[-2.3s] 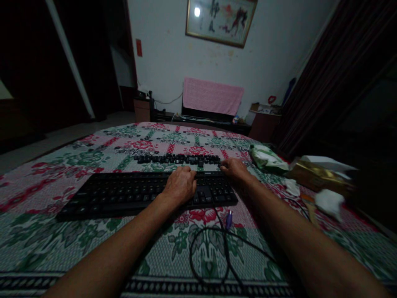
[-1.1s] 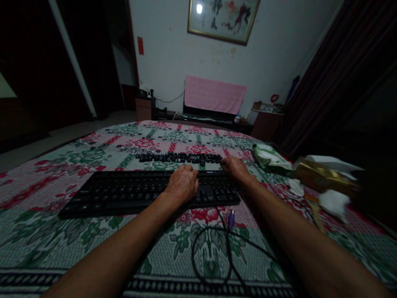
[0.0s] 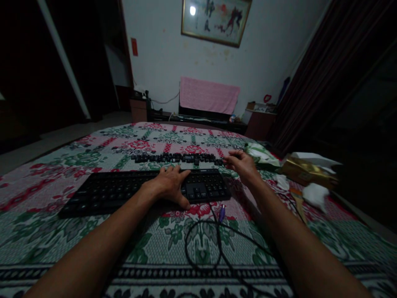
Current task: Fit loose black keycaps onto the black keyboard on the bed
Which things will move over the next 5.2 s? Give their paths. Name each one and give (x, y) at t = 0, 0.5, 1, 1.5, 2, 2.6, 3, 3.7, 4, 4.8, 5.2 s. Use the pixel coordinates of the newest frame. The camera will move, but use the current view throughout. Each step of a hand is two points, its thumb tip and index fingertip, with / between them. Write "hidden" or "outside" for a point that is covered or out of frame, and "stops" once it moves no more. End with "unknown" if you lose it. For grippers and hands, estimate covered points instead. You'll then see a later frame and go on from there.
black wired keyboard: (154, 190) (172, 189) (179, 188) (179, 187) (186, 187) stops
thin keycap prying tool: (226, 160) (219, 168) (226, 168) (224, 168) (231, 163) (216, 167) (211, 169) stops
right hand: (226, 157)/(230, 153) (220, 168)/(221, 162) (226, 171)/(225, 168) (226, 173)/(225, 169) (229, 166)/(229, 163) (213, 172)/(213, 167) (208, 172)/(209, 173) (210, 177)/(206, 176) (210, 178)/(205, 177) (207, 170)/(207, 173) (208, 170)/(208, 170)

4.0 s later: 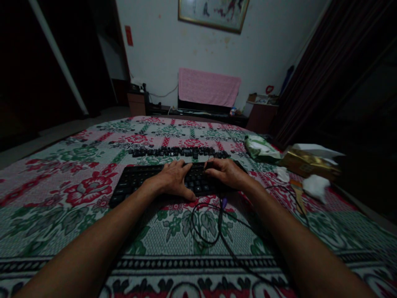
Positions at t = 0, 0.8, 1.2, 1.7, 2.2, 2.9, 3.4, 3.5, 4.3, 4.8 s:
black keycap: hidden hidden hidden hidden hidden (204, 170) (197, 168) (196, 169) (197, 167) (195, 164)
left hand: (194, 199)/(193, 166) (194, 199)/(193, 166) (194, 199)/(193, 166) (194, 199)/(193, 166) (194, 199)/(193, 166) (202, 177)/(203, 165) (195, 172)/(194, 174) (194, 172)/(192, 172) (197, 168)/(202, 167) (195, 169)/(200, 161)
right hand: (208, 171)/(204, 170) (205, 163)/(205, 166) (206, 163)/(207, 163) (204, 165)/(203, 163) (207, 163)/(207, 162) (208, 156)/(211, 157) (205, 155)/(208, 156) (206, 154)/(209, 155) (199, 171)/(192, 163) (198, 173)/(193, 167)

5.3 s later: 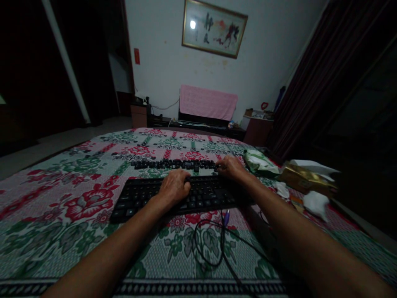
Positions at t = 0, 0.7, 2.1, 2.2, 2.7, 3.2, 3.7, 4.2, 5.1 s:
left hand: (186, 182)/(190, 176) (187, 184)/(189, 179) (195, 216)/(194, 178) (198, 216)/(196, 179) stops
right hand: (219, 168)/(216, 165) (215, 171)/(212, 170) (211, 172)/(213, 167) (210, 175)/(213, 172) (209, 183)/(211, 180) (209, 185)/(208, 183) (210, 184)/(209, 182) (208, 183)/(210, 181) (213, 173)/(216, 172)

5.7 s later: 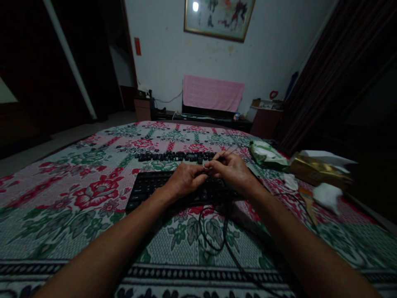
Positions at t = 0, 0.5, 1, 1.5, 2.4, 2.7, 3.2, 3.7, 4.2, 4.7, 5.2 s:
thin keycap prying tool: (218, 156) (219, 158) (219, 155) hidden hidden hidden hidden (211, 151) (212, 156) (214, 164) (214, 168)
black keycap: (207, 171) (204, 172) (196, 172) (201, 164) (210, 166) (220, 159) (213, 161) (213, 162) (213, 162) hidden hidden
left hand: (205, 177)/(209, 175) (203, 176)/(204, 179) (196, 173)/(195, 175) (202, 169)/(201, 160) (196, 174)/(203, 162) (191, 176)/(197, 170) (193, 175)/(196, 169) (195, 177)/(197, 171) (195, 213)/(196, 172) (194, 206)/(195, 170) (195, 207)/(196, 172)
right hand: (209, 163)/(213, 162) (210, 162)/(213, 162) (213, 156)/(217, 157) (209, 169)/(201, 167) (211, 165)/(213, 165) (221, 157)/(221, 157) (216, 158)/(215, 161) (214, 159)/(214, 160) (223, 143)/(219, 146) (214, 155)/(211, 164) (214, 175)/(212, 169)

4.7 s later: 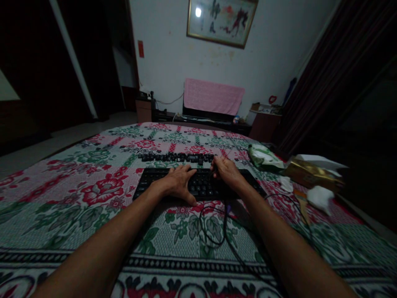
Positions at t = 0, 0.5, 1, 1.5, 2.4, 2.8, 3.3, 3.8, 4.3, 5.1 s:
thin keycap prying tool: (215, 165) (214, 169) (211, 169) (208, 170) (209, 168) (214, 159) (224, 152) hidden hidden hidden
black keycap: hidden hidden hidden hidden hidden (210, 173) (219, 159) (212, 161) (208, 161) (206, 159)
left hand: (196, 205)/(197, 170) (196, 205)/(197, 173) (197, 205)/(197, 172) (196, 205)/(197, 172) (197, 205)/(197, 172) (196, 205)/(197, 172) (199, 208)/(200, 173) (205, 167)/(205, 159) (206, 164)/(204, 165) (208, 162)/(207, 154)
right hand: (215, 157)/(212, 165) (214, 175)/(212, 170) (209, 171)/(210, 171) (206, 174)/(206, 174) (208, 173)/(206, 174) (212, 165)/(210, 166) (220, 154)/(220, 155) (215, 157)/(215, 158) (213, 155)/(213, 155) (207, 162)/(204, 159)

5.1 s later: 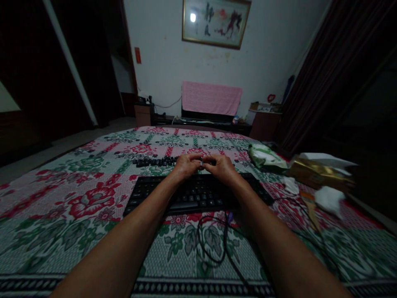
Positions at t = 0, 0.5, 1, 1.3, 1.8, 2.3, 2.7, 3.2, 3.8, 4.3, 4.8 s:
thin keycap prying tool: hidden hidden hidden hidden hidden (220, 158) (213, 166) (207, 171) (204, 175) (202, 175) (199, 175)
left hand: (205, 165)/(204, 157) (197, 170)/(202, 168) (197, 173)/(198, 178) (197, 173)/(198, 177) (197, 174)/(199, 177) (195, 182)/(188, 181) (197, 210)/(191, 178) (195, 214)/(192, 176) stops
right hand: (204, 165)/(201, 162) (209, 165)/(209, 164) (209, 167)/(207, 164) (209, 166)/(207, 165) (212, 156)/(212, 156) (222, 148)/(216, 156) (210, 166)/(212, 163) (204, 172)/(205, 173) (203, 177)/(203, 178) (201, 179)/(200, 180) (199, 180)/(197, 182)

